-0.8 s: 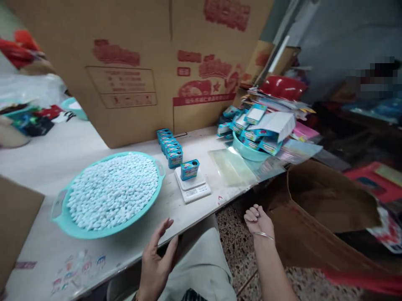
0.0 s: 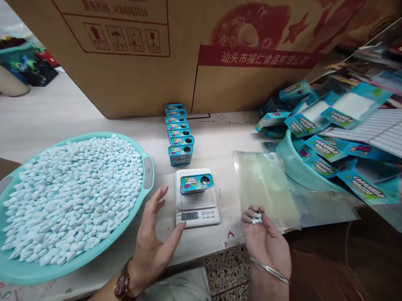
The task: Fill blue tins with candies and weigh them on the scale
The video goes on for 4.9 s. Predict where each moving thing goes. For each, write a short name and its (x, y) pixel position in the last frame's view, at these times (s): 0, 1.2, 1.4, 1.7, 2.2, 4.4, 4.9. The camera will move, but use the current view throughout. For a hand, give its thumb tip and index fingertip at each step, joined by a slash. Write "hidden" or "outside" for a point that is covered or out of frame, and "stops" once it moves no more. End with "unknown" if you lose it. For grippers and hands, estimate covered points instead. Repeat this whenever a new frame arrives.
blue candy tin: (197, 184) (197, 184) (197, 184) (197, 184) (197, 184) (170, 170) (177, 164)
left hand: (180, 222)/(162, 191) (190, 193)/(178, 160) (185, 199)/(170, 167) (182, 206)/(168, 175) (178, 208)/(167, 170) unknown
right hand: (261, 213)/(263, 208) (246, 181)/(242, 178) (236, 174)/(228, 174) (217, 171)/(215, 177) (242, 168)/(232, 164) (177, 154)/(179, 156) (299, 191)/(294, 191)

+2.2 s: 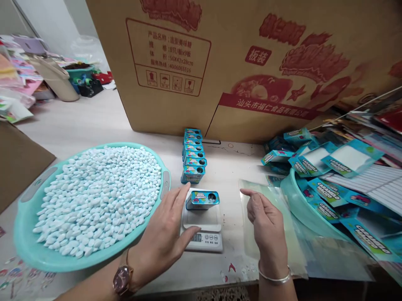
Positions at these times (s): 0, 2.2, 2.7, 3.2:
blue candy tin: (202, 200) (184, 186) (190, 181) (190, 181)
stack of clear plastic bags: (276, 226) (276, 226) (265, 219) (267, 216)
right hand: (252, 196)/(242, 191) (196, 173)/(196, 175) (304, 232)/(299, 231) (301, 238)/(296, 231)

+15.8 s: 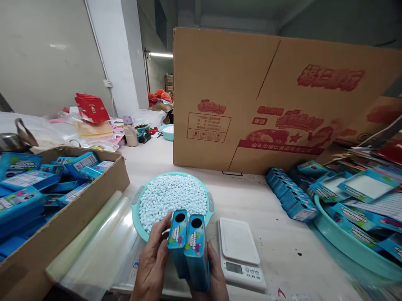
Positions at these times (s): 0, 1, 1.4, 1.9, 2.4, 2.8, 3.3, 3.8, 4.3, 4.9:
blue candy tin: (178, 241) (159, 187) (164, 189) (166, 180) (162, 182) (162, 181) (163, 183) (164, 185) (139, 194) (149, 189)
blue candy tin: hidden (158, 196) (164, 198) (166, 189) (163, 192) (163, 190) (164, 192) (164, 194) (137, 209) (145, 197)
left hand: (170, 240)/(173, 216) (152, 200)/(162, 181) (161, 203)/(167, 181) (167, 197)/(166, 174) (163, 197)/(161, 174) (164, 197)/(163, 174) (166, 197)/(162, 173) (167, 200)/(160, 174) (145, 212)/(133, 184) (146, 205)/(148, 177)

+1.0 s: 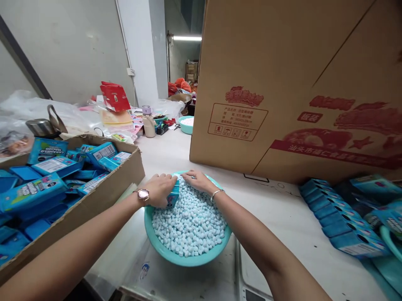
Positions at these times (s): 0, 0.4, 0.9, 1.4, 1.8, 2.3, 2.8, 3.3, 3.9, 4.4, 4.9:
blue candy tin: (174, 188) (180, 192) (182, 183) (178, 184) (178, 183) (179, 186) (180, 189) (152, 199) (163, 191) (184, 187) (181, 183)
blue candy tin: (172, 198) (179, 202) (182, 194) (178, 196) (178, 194) (179, 197) (180, 201) (149, 217) (159, 199) (183, 197) (182, 193)
handful of pale blue candies: hidden hidden (191, 185) (186, 187) (185, 187) (183, 188) hidden hidden hidden hidden hidden
handful of pale blue candies: hidden hidden hidden hidden hidden hidden hidden hidden hidden (194, 193) (185, 182)
left hand: (165, 202)/(177, 181) (175, 208)/(184, 182) (182, 203)/(183, 176) (178, 203)/(177, 174) (179, 203)/(179, 175) (181, 204)/(179, 175) (183, 208)/(177, 176) (157, 223)/(146, 185) (159, 209)/(163, 177) (180, 206)/(184, 179) (185, 197)/(177, 174)
right hand: (183, 177)/(181, 180) (188, 182)/(186, 186) (192, 168)/(192, 172) (185, 168)/(186, 171) (182, 169)/(183, 173) (179, 167)/(180, 170) (185, 165)/(181, 170) (177, 171)/(177, 175) (177, 190)/(178, 192) (190, 176)/(190, 179) (183, 165)/(183, 170)

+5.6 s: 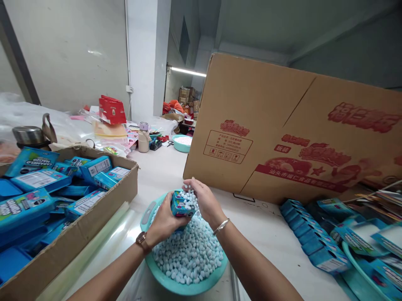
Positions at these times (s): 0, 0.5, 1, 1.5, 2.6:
blue candy tin: (182, 199) (187, 201) (177, 198) (167, 210) (277, 271)
blue candy tin: (183, 209) (188, 211) (174, 212) (160, 226) outside
left hand: (190, 217)/(184, 195) (192, 218)/(187, 195) (184, 222)/(175, 195) (167, 237)/(163, 202) outside
right hand: (190, 178)/(183, 183) (193, 182)/(189, 184) (207, 191)/(201, 189) (190, 225)/(186, 220) (293, 276)/(283, 261)

